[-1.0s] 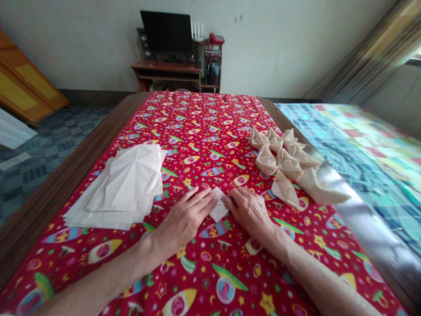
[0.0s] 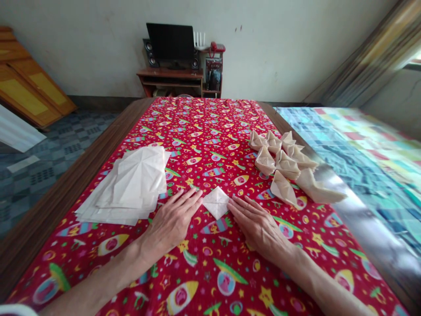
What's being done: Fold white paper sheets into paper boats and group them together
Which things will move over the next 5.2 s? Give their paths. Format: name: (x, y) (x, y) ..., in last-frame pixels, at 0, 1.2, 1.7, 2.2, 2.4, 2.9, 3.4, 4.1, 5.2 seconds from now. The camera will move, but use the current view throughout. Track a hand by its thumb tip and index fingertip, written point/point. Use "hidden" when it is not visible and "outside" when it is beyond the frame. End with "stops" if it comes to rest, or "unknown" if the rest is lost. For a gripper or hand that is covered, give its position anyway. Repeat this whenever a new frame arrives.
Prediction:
white folded paper sheet: (216, 203) (224, 184) (222, 203) (221, 203) (222, 203) (222, 203) (221, 200) (219, 198) (221, 195)
left hand: (188, 211)/(205, 200) (216, 195)/(221, 181) (209, 208)/(222, 200) (205, 218)/(219, 205) (205, 219)/(219, 206) (214, 215)/(221, 210) (212, 212)/(217, 211) (210, 200)/(206, 206) (209, 215)/(227, 203)
right hand: (243, 221)/(226, 206) (236, 185)/(232, 184) (230, 202)/(230, 201) (237, 220)/(228, 218) (240, 224)/(224, 220) (233, 222)/(226, 210) (230, 215)/(224, 209) (227, 197)/(232, 203) (234, 212)/(221, 202)

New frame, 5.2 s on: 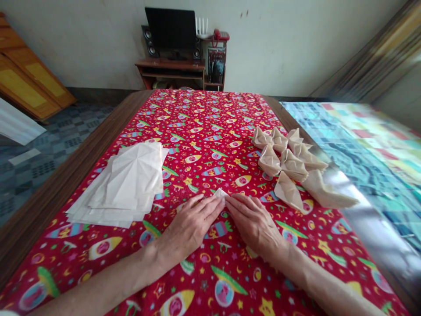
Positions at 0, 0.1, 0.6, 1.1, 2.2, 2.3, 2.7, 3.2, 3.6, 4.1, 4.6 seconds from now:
white folded paper sheet: (220, 197) (220, 196) (221, 199) (220, 200) (209, 195) (210, 194) (217, 197) (217, 198) (216, 204) stops
left hand: (207, 218)/(227, 205) (207, 219)/(226, 205) (203, 218)/(219, 208) (197, 211)/(208, 210) (212, 200)/(212, 178) (209, 197)/(215, 179) (211, 192)/(222, 181) (209, 194)/(220, 191) (208, 206)/(217, 195) (205, 223)/(217, 209) (209, 206)/(211, 207)
right hand: (234, 216)/(221, 205) (236, 217)/(222, 205) (241, 217)/(231, 205) (241, 213)/(233, 204) (218, 199)/(219, 203) (218, 200)/(219, 202) (223, 195)/(222, 194) (224, 195)/(223, 195) (229, 205)/(222, 198) (227, 212)/(222, 209) (225, 204)/(223, 205)

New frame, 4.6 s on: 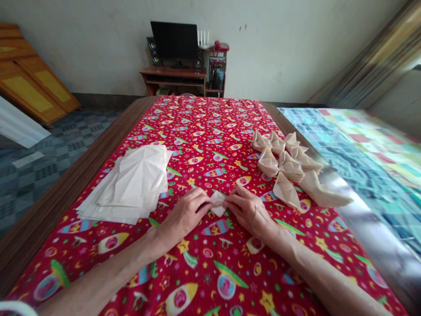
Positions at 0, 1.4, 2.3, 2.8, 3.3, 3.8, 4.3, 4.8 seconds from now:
white folded paper sheet: (218, 203) (221, 196) (218, 203) (218, 207) (217, 208) (216, 207) (219, 212) (221, 198)
left hand: (212, 204)/(213, 206) (214, 201)/(216, 197) (210, 203)/(211, 207) (209, 203)/(207, 208) (209, 202)/(205, 204) (211, 196)/(212, 197) (215, 203)/(214, 207) (206, 189)/(206, 194)
right hand: (227, 202)/(225, 204) (218, 205)/(223, 215) (227, 207)/(227, 212) (226, 206)/(228, 212) (226, 206)/(230, 209) (229, 210)/(227, 212) (224, 205)/(223, 200) (237, 192)/(238, 199)

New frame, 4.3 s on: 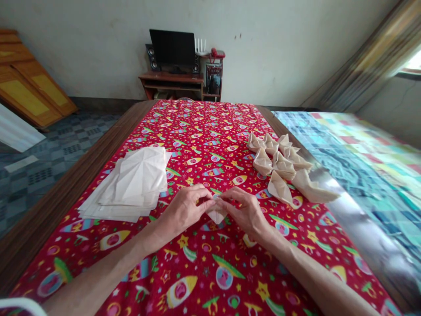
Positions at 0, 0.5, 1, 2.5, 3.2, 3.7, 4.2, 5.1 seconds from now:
white folded paper sheet: (217, 209) (219, 195) (218, 193) (217, 196) (218, 197) (218, 201) (220, 187) (221, 210)
left hand: (213, 200)/(212, 204) (205, 187)/(204, 191) (198, 187)/(196, 192) (211, 215)/(219, 198) (203, 201)/(210, 193) (209, 190)/(211, 191) (221, 191)/(222, 184) (217, 199)/(224, 187)
right hand: (222, 202)/(221, 197) (234, 189)/(235, 196) (238, 187)/(238, 193) (222, 226)/(217, 200) (230, 206)/(229, 205) (229, 200)/(234, 203) (227, 207)/(224, 206) (229, 201)/(233, 210)

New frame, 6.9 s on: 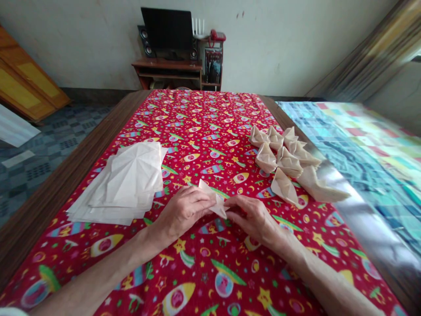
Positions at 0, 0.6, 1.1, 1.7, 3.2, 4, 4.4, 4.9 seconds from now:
left hand: (212, 208)/(217, 205) (212, 209)/(215, 208) (210, 210)/(212, 211) (206, 202)/(208, 204) (206, 202)/(222, 191) (213, 225)/(223, 206) (197, 214)/(208, 203) (206, 207)/(213, 193)
right hand: (226, 212)/(225, 211) (229, 213)/(224, 217) (221, 221)/(220, 219) (229, 212)/(223, 212) (236, 198)/(236, 201) (231, 234)/(226, 205) (244, 222)/(235, 205) (230, 210)/(231, 204)

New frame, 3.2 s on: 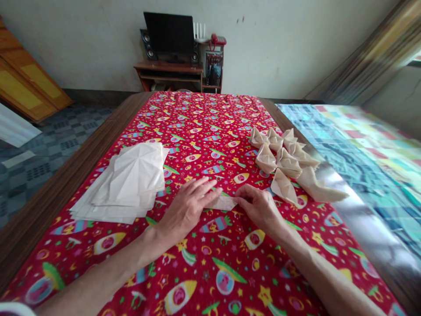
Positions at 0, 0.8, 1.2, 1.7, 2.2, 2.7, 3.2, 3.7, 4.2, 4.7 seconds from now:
white folded paper sheet: (218, 202) (221, 203) (219, 203) (218, 203) (218, 203) (217, 203) (217, 203) (217, 195) (222, 213) (223, 216)
left hand: (207, 201)/(223, 191) (214, 224)/(224, 205) (198, 214)/(209, 203) (206, 207)/(214, 193) (205, 196)/(210, 191) (204, 195)/(212, 179) (206, 194)/(216, 180) (213, 200)/(214, 196) (217, 207)/(220, 193) (216, 210)/(224, 197)
right hand: (236, 198)/(237, 201) (232, 233)/(227, 204) (244, 221)/(235, 205) (231, 209)/(231, 203) (234, 211)/(231, 213) (231, 214)/(227, 214) (230, 217)/(220, 211) (229, 222)/(222, 215) (229, 206)/(234, 219) (237, 212)/(239, 222)

